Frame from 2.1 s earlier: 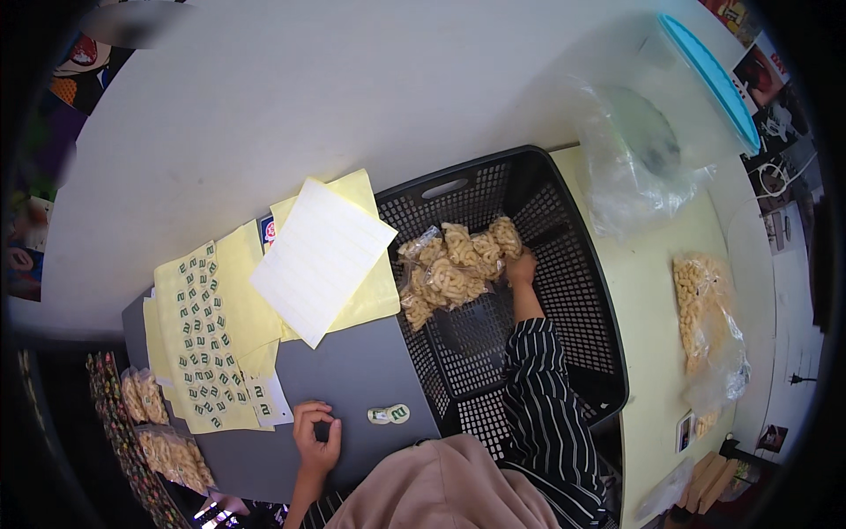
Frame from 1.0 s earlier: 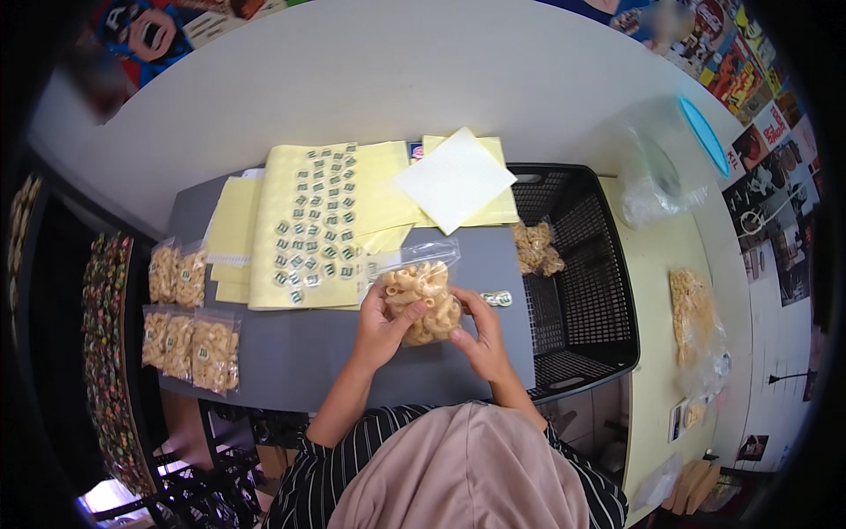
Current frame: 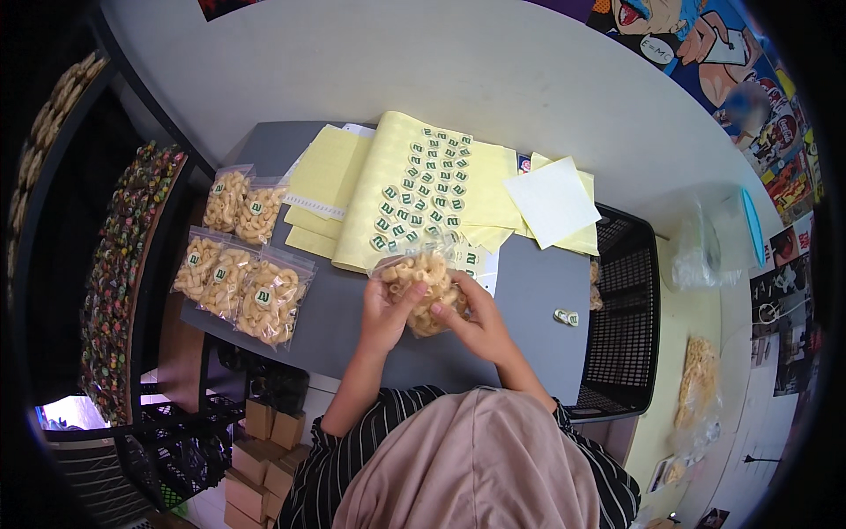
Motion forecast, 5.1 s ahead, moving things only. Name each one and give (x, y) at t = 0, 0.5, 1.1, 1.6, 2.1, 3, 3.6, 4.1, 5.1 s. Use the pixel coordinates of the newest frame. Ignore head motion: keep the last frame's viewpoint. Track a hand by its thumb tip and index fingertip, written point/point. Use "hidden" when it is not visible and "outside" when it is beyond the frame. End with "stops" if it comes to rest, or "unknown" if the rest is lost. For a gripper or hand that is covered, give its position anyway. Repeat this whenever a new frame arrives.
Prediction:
clear bag of macaroni snacks: (423, 286) (428, 277) (408, 284) (410, 285) (381, 339) (421, 333) stops
left hand: (424, 283)/(411, 257) (417, 274)/(405, 249) (417, 276)/(399, 251) (408, 272)/(396, 247) (387, 320)/(376, 294) (402, 280)/(381, 264) (400, 276)/(377, 261) (400, 279)/(375, 261) (399, 278)/(370, 256)
right hand: (432, 305)/(438, 283) (432, 293)/(435, 267) (422, 286)/(422, 270) (419, 291)/(434, 241) (426, 279)/(428, 252) (408, 267)/(401, 262) (397, 267)/(394, 259) (396, 266)/(392, 257) (387, 253)/(387, 251)

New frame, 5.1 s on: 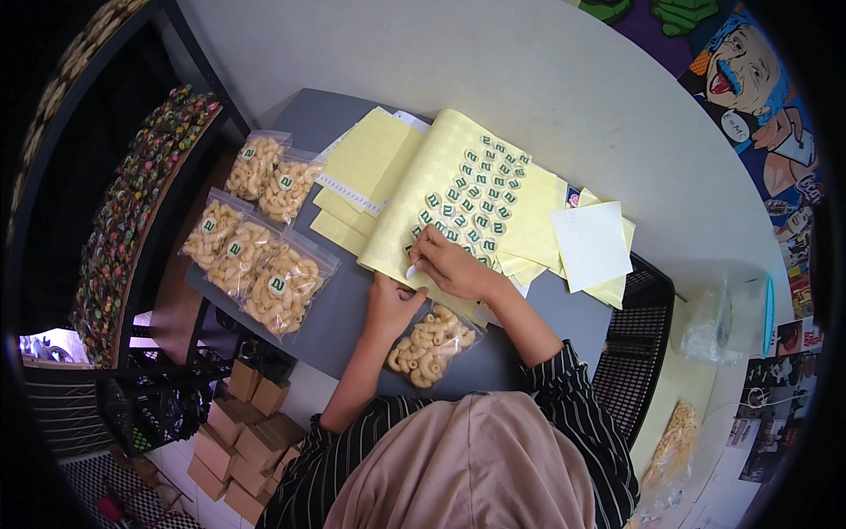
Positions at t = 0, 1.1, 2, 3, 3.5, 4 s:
clear bag of macaroni snacks: (432, 344) (432, 344) (432, 344) (445, 293) stops
round green logo sticker: (414, 271) (454, 307) (444, 335) (455, 321) stops
left hand: (423, 288)/(398, 258) (440, 321)/(436, 314) (435, 341)/(431, 332) (457, 339)/(441, 288) stops
right hand: (418, 263)/(418, 260) (461, 313)/(470, 311) (456, 340)/(464, 332) (464, 323)/(472, 317) stops

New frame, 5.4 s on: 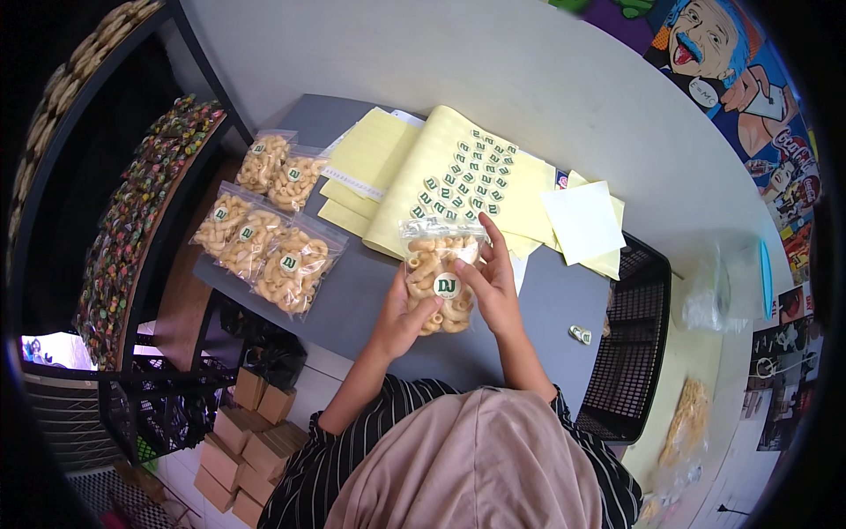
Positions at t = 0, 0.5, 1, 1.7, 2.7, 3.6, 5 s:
clear bag of macaroni snacks: (442, 278) (400, 281) (330, 159) (303, 176) (294, 172) stops
round green logo sticker: (447, 286) (400, 295) (325, 151) (300, 163) (289, 159) stops
left hand: (438, 291)/(430, 254) (391, 283)/(388, 260) (215, 297)/(211, 270) (194, 293)/(192, 276) (216, 289)/(212, 271) (528, 317)/(527, 310) (524, 323)/(521, 321)
right hand: (451, 269)/(485, 216) (408, 296)/(447, 213) (336, 151)/(369, 120) (303, 161)/(330, 145) (391, 170)/(400, 149) (581, 347)/(579, 349) (582, 305)/(580, 306)

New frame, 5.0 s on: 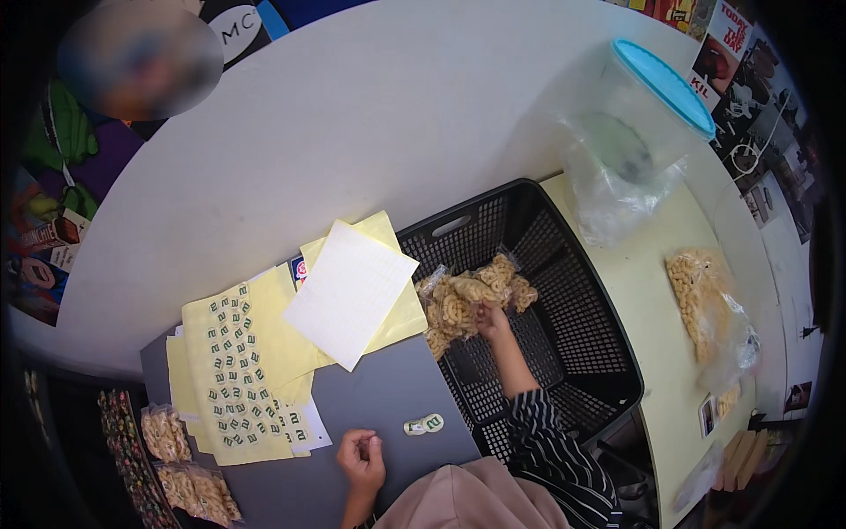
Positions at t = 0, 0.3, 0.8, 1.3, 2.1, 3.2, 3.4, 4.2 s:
clear bag of macaroni snacks: (473, 291) (547, 303) (359, 485) (290, 499) (316, 476) (329, 473) stops
round green logo sticker: hidden hidden hidden (244, 444) (244, 444) (238, 431) (240, 432) (231, 483)
left hand: (371, 437)/(369, 435) (373, 435)/(371, 432) (284, 471)/(298, 445) (281, 498)/(281, 485) (257, 459)/(252, 442) (243, 433)/(242, 415) (244, 432)/(244, 415) (245, 499)/(212, 490)
right hand: (484, 296)/(482, 301) (565, 323)/(563, 315) (376, 463)/(361, 453) (274, 497)/(264, 485) (283, 463)/(279, 451) (244, 427)/(247, 422) (243, 426)/(250, 422) (241, 481)/(243, 478)

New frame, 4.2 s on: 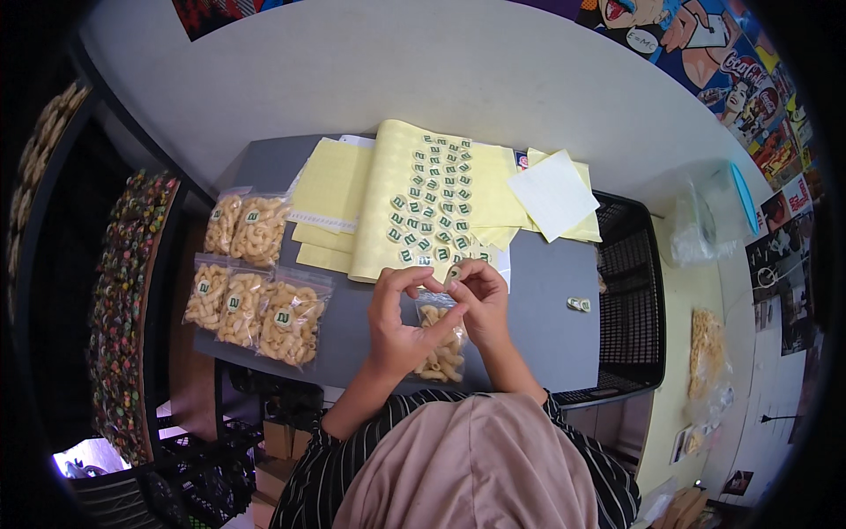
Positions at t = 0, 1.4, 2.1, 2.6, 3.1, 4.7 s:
clear bag of macaroni snacks: (442, 341) (438, 339) (456, 292) stops
round green logo sticker: (453, 275) (515, 301) (466, 295) (458, 299) stops
left hand: (452, 303)/(429, 274) (444, 351)/(401, 303) (466, 318)/(451, 269) (468, 319)/(452, 266) (469, 320)/(453, 269) (461, 305)/(451, 267)
right hand: (447, 283)/(456, 280) (521, 300)/(520, 302) (476, 294)/(473, 292) (468, 298)/(470, 293) (469, 296)/(474, 293) (473, 295)/(490, 278)

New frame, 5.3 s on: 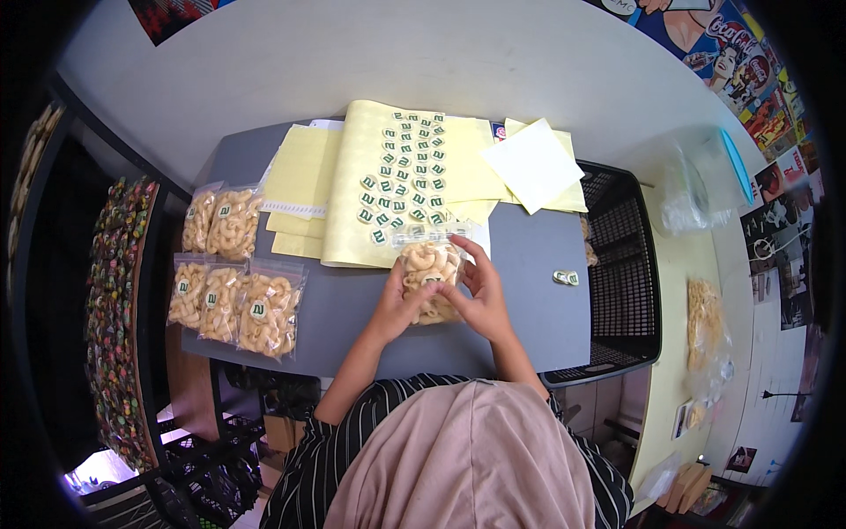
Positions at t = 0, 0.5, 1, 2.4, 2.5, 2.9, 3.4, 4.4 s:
clear bag of macaroni snacks: (430, 276) (411, 286) (352, 318) (279, 224) stops
clear bag of macaroni snacks: hidden hidden hidden hidden hidden (585, 255) (585, 255) (607, 269)
round green logo sticker: (431, 284) (411, 290) (357, 323) (275, 217) (275, 217) (275, 217) hidden hidden
left hand: (433, 283)/(422, 247) (416, 288)/(402, 256) (372, 334)/(347, 293) (364, 354)/(357, 327) (373, 347)/(366, 322) (459, 308)/(459, 290) (470, 291)/(468, 284) (476, 296)/(475, 290)
right hand: (440, 282)/(452, 239) (422, 286)/(428, 240) (375, 315)/(361, 270) (294, 215)/(311, 181) (331, 208)/(343, 176) (623, 239)/(622, 229) (565, 294)/(570, 289) (617, 269)/(611, 261)

